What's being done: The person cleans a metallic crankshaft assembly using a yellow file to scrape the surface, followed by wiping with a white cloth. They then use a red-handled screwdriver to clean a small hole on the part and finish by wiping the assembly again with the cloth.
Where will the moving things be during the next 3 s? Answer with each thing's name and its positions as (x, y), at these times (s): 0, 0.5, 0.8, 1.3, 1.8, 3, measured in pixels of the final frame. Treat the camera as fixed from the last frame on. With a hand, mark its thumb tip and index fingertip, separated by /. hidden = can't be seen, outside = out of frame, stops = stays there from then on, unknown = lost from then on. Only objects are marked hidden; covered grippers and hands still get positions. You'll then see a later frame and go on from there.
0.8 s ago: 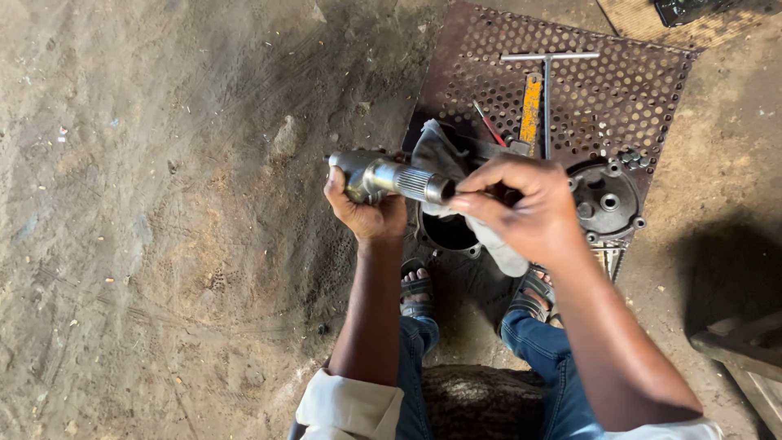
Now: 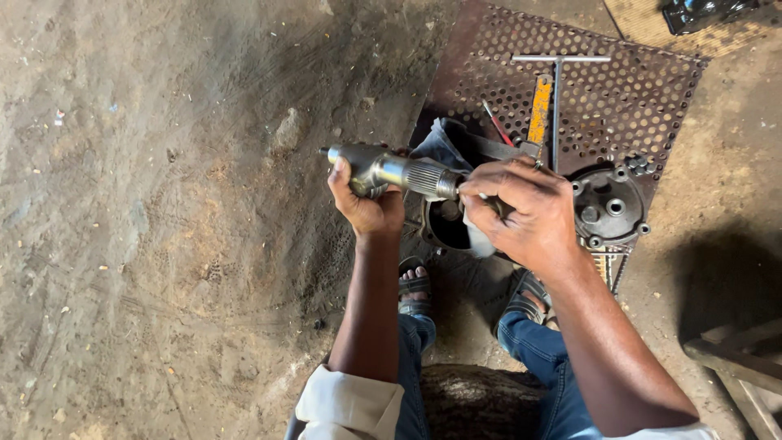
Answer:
metal splined shaft: (391, 171) (387, 169) (382, 167) (382, 167) (379, 165) (370, 170)
white cloth: (474, 230) (471, 227) (457, 221) (453, 215) (467, 237) (448, 202)
left hand: (337, 163)/(359, 145) (339, 172)/(350, 145) (332, 166)/(346, 147) (335, 164)/(346, 150) (334, 165)/(337, 143) (321, 167)/(333, 147)
right hand: (469, 194)/(469, 184) (476, 184)/(488, 183) (463, 181)/(466, 173) (462, 184)/(466, 172) (466, 189)/(466, 173) (446, 206)/(456, 178)

